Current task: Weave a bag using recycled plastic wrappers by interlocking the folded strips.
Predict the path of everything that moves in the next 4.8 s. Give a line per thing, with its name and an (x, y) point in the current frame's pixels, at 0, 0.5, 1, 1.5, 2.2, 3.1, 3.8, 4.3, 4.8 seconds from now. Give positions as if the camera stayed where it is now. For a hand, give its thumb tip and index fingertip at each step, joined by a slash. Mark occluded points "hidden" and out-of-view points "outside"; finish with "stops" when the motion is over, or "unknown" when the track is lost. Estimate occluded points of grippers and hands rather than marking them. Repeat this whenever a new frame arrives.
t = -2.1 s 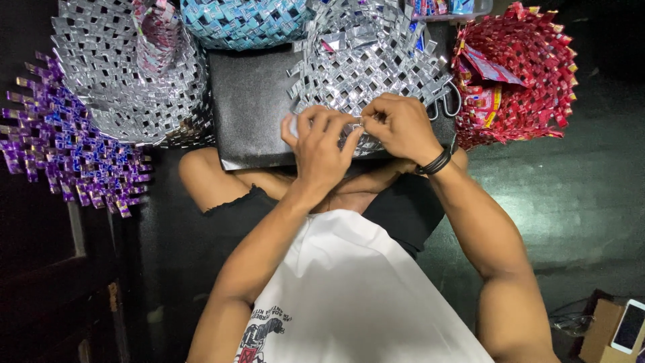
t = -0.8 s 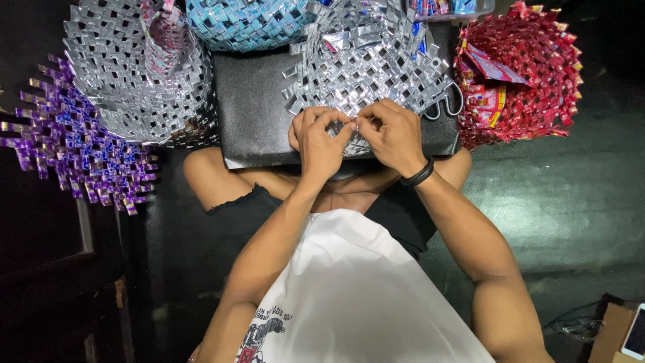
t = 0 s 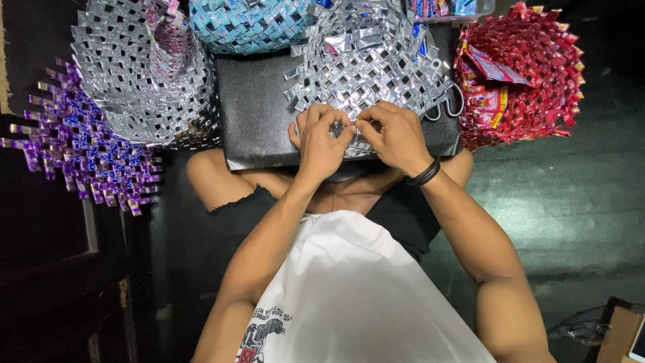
unfinished silver woven bag: (365, 69) (367, 71) (367, 71) (366, 77) (373, 71) stops

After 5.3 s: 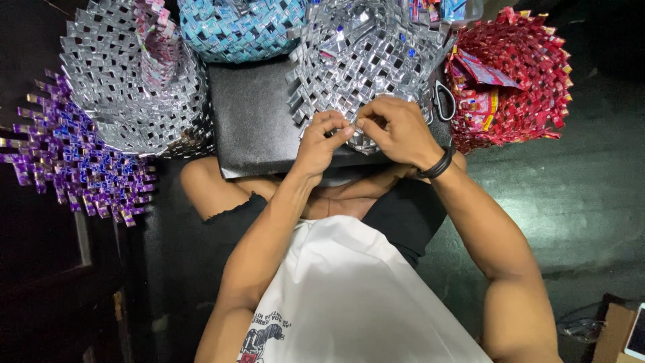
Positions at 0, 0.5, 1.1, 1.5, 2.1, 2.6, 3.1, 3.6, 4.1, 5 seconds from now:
unfinished silver woven bag: (367, 67) (367, 67) (369, 68) (368, 68) (368, 69) (369, 69) (373, 72) (369, 66) (369, 71) (376, 79)
left hand: (353, 129)/(351, 129) (351, 128)/(349, 128) (353, 127)/(349, 122) (352, 127)/(349, 123) (353, 125)/(349, 123) (355, 123)/(354, 123) (355, 125)/(354, 124) (355, 123)/(354, 121) (360, 128)/(345, 113) (364, 132)/(366, 124)
right hand: (362, 119)/(360, 121) (359, 123)/(365, 126) (365, 125)/(368, 128) (361, 125)/(365, 125) (365, 122)/(364, 120) (367, 117)/(367, 118) (367, 116)/(370, 118) (368, 122)/(371, 117) (371, 120)/(376, 121) (376, 130)/(380, 131)

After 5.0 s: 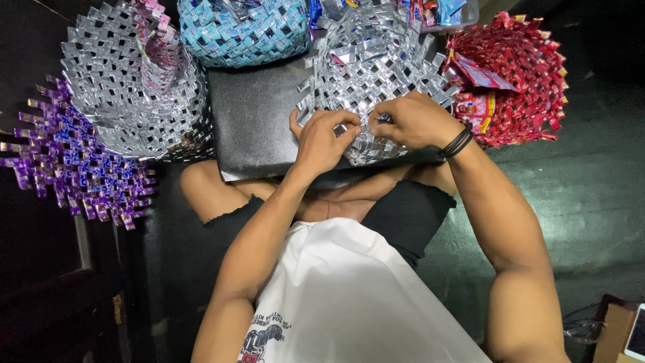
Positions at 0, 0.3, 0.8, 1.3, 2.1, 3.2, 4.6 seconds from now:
left hand: (362, 133)/(364, 125) (361, 135)/(367, 127) (364, 134)/(368, 126) (361, 139)/(363, 130) (362, 141)/(362, 134) (355, 135)/(348, 130) (342, 130)/(344, 120)
right hand: (373, 131)/(377, 132) (375, 125)/(376, 128) (369, 126)/(375, 126) (370, 132)/(367, 120) (372, 135)/(366, 122) (367, 127)/(378, 136) (362, 138)/(366, 139)

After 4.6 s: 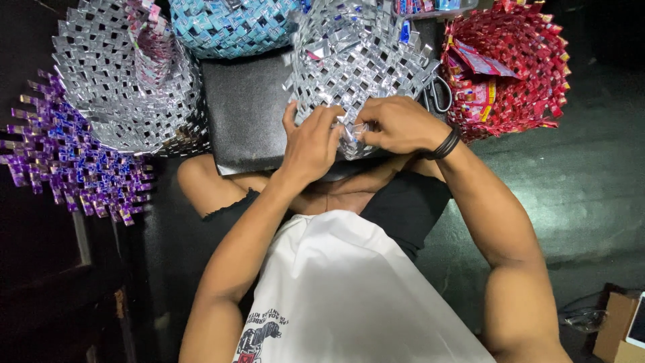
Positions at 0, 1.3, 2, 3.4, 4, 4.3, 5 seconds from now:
unfinished silver woven bag: (361, 71) (339, 95) (298, 92) (292, 90) stops
left hand: (340, 124)/(342, 114) (364, 163)/(361, 145) (354, 124)/(350, 122) (345, 130)/(344, 129) (341, 130)/(338, 135) stops
right hand: (360, 132)/(364, 133) (398, 112)/(406, 97) (360, 128)/(366, 115) (355, 124)/(353, 127) (347, 125)/(351, 113) (343, 127)/(336, 119) (339, 119)/(348, 120)

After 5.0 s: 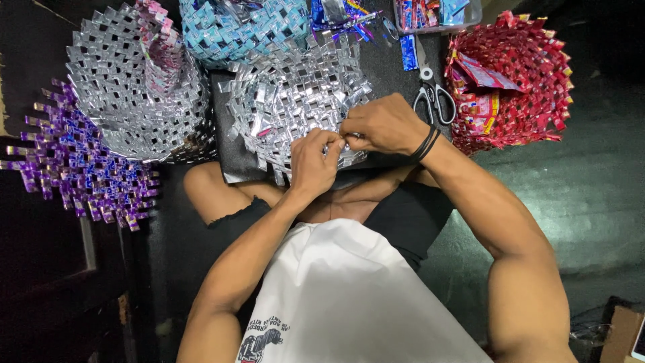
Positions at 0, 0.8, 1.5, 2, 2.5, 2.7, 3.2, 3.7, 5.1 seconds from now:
unfinished silver woven bag: (299, 107) (290, 105) stops
left hand: (342, 142)/(339, 147) (335, 128)/(336, 130) (346, 123)/(341, 118) (347, 120)/(343, 112) (347, 120)/(344, 112) (348, 124)/(341, 115) (344, 126)/(332, 107) (344, 118)/(337, 107) (333, 136)/(343, 135)
right hand: (345, 131)/(354, 133) (354, 140)/(353, 124) (361, 132)/(352, 122) (356, 134)/(355, 125) (366, 114)/(366, 108) (357, 111)/(354, 104) (350, 122)/(347, 120) (349, 120)/(353, 114) (354, 115)/(348, 116)

